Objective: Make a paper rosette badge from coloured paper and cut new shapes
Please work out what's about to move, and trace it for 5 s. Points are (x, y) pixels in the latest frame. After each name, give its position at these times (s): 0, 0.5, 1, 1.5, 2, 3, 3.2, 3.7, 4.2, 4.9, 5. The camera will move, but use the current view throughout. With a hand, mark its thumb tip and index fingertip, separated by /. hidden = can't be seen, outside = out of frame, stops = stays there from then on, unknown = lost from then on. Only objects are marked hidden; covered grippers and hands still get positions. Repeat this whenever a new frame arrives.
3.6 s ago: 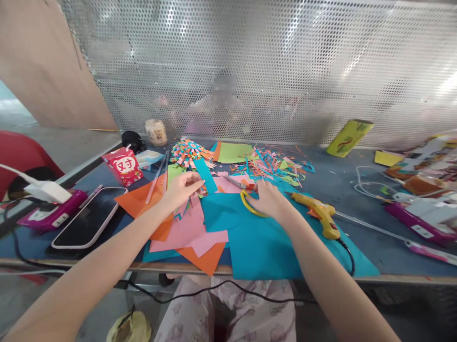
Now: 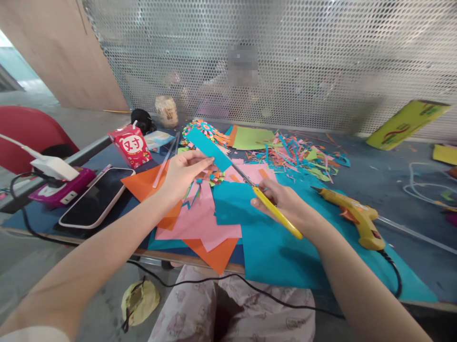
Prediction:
teal paper strip: (209, 149) (210, 151) (211, 152) (212, 153) (215, 154) (219, 159) (221, 161) (222, 162) (224, 165) stops
left hand: (218, 159)/(209, 161) (219, 160)/(210, 162) (219, 161)/(211, 163) (220, 162)/(212, 163) (222, 164)/(213, 164) (226, 168)/(216, 170) (226, 168)/(216, 169) (228, 172)/(217, 172) (228, 174)/(219, 174) stops

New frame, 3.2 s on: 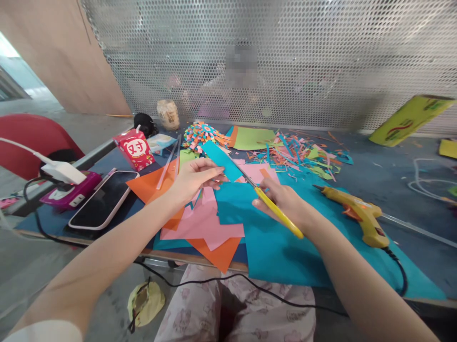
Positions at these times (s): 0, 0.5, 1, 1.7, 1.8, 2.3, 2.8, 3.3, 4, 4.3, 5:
teal paper strip: (222, 161) (224, 163) (225, 166) (228, 167) (228, 168) (228, 169) (230, 175) (215, 156) (211, 153) stops
scissors with yellow and red handles: (259, 191) (259, 191) (258, 191) (257, 192) (257, 191) (256, 191) (258, 190) (283, 171) (260, 190) stops
left hand: (227, 168)/(217, 170) (229, 172)/(218, 172) (229, 174)/(221, 175) (231, 175)/(221, 176) (232, 176)/(221, 176) (234, 179)/(223, 179) (235, 182)/(227, 183) (223, 164)/(213, 166) (221, 157)/(216, 163) (224, 159)/(222, 166) (222, 159)/(221, 163)
right hand: (249, 200)/(262, 197) (248, 200)/(263, 197) (248, 200)/(262, 197) (247, 199)/(261, 196) (247, 200)/(261, 197) (246, 200)/(261, 196) (245, 199)/(260, 196) (267, 173)/(285, 172) (249, 200)/(259, 201) (250, 199)/(258, 200) (250, 199)/(263, 201)

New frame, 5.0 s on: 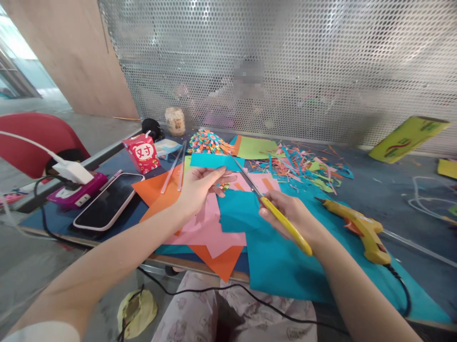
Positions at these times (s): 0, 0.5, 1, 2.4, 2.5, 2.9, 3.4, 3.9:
teal paper strip: (217, 162) (212, 153) (217, 150) (222, 155) (223, 155) (220, 153) (205, 150) (214, 156)
left hand: (228, 167)/(227, 171) (218, 161)/(211, 166) (218, 161)/(214, 160) (224, 166)/(220, 167) (224, 166)/(220, 167) (220, 163)/(216, 165) (213, 157)/(207, 163) (223, 163)/(214, 168)
right hand: (254, 208)/(265, 211) (253, 212)/(265, 211) (254, 216)/(264, 215) (253, 217)/(269, 219) (252, 217)/(269, 219) (252, 217)/(269, 217) (253, 215)/(267, 216) (253, 212)/(267, 216)

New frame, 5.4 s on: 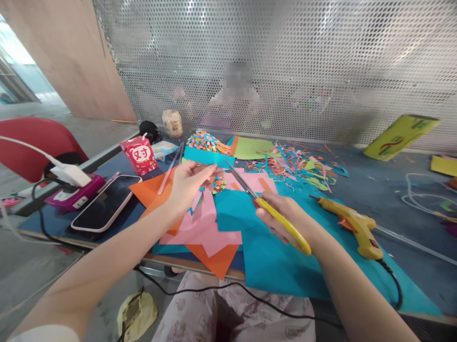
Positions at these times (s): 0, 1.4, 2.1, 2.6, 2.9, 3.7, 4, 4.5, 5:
teal paper strip: (209, 159) (209, 161) (205, 153) (203, 154) (200, 153) (218, 177) (225, 183) (237, 200) (237, 202)
scissors with yellow and red handles: (259, 201) (265, 188) (258, 198) stops
yellow hot glue gun: (356, 220) (356, 220) (356, 220) (356, 220) (356, 220) (338, 208) (353, 219) (311, 186) (299, 184)
left hand: (218, 165)/(210, 168) (222, 169)/(216, 176) (209, 165)/(206, 168) (205, 164)/(203, 168) (204, 163)/(201, 167) (216, 177)/(206, 183) (224, 184)/(218, 175) (234, 196)/(231, 197) (233, 200)/(232, 200)
right hand: (248, 209)/(263, 213) (253, 192)/(271, 197) (222, 199)/(217, 192) (207, 193)/(201, 190) (210, 192)/(206, 194) (324, 203)/(365, 214) (338, 219)/(352, 229) (297, 196)/(325, 197) (289, 193)/(309, 194)

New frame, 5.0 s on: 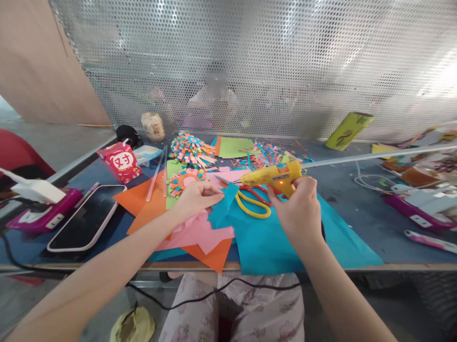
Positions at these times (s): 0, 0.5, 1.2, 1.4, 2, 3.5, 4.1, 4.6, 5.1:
teal paper strip: (226, 199) (226, 198) (227, 198) (226, 197) (227, 199) (223, 189) (222, 184) (219, 184) (217, 188)
yellow hot glue gun: (278, 177) (282, 178) (279, 177) (282, 179) (280, 178) (310, 183) (316, 189) stops
left hand: (223, 197)/(222, 198) (223, 195)/(221, 197) (222, 195)/(220, 197) (222, 194)/(220, 196) (222, 197)/(221, 198) (222, 186)/(219, 183) (219, 182)/(217, 180) (193, 168)/(186, 171) (193, 181)/(178, 175)
right hand: (271, 185)/(287, 185) (275, 189)/(291, 187) (273, 190)/(288, 189) (276, 191)/(291, 191) (276, 189)/(290, 192) (304, 184)/(314, 189) (239, 194)/(241, 201) (222, 185)/(225, 190) (220, 190)/(223, 193)

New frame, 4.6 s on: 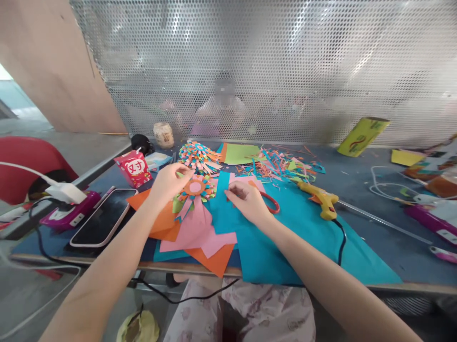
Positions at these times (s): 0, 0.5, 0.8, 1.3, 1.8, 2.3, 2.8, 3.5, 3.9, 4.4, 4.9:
teal paper strip: (222, 190) (220, 194) (222, 191) (219, 198) (225, 210) (237, 190) (237, 195) (231, 191) (230, 191) (234, 191) (230, 195)
multicoloured paper rosette badge: (195, 187) (200, 189) (198, 173) (191, 158) (199, 162) (198, 160) (206, 166) (211, 168) (214, 169) (208, 162) (211, 163)
left hand: (198, 174)/(192, 177) (198, 187)/(185, 181) (192, 169)/(177, 157) (181, 156)/(174, 150) (186, 158)/(173, 151) (187, 159)/(174, 152) (196, 166)/(174, 150) (195, 160)/(194, 165) (205, 175)/(196, 167) (189, 164)/(187, 163) (193, 165)/(187, 162)
right hand: (225, 192)/(228, 196) (223, 196)/(227, 199) (224, 193)/(229, 196) (223, 197)/(226, 200) (222, 204)/(222, 205) (238, 190)/(235, 194) (238, 194)/(241, 199) (237, 194)/(234, 197) (237, 193)/(234, 197) (239, 187)/(244, 197) (235, 190)/(239, 199)

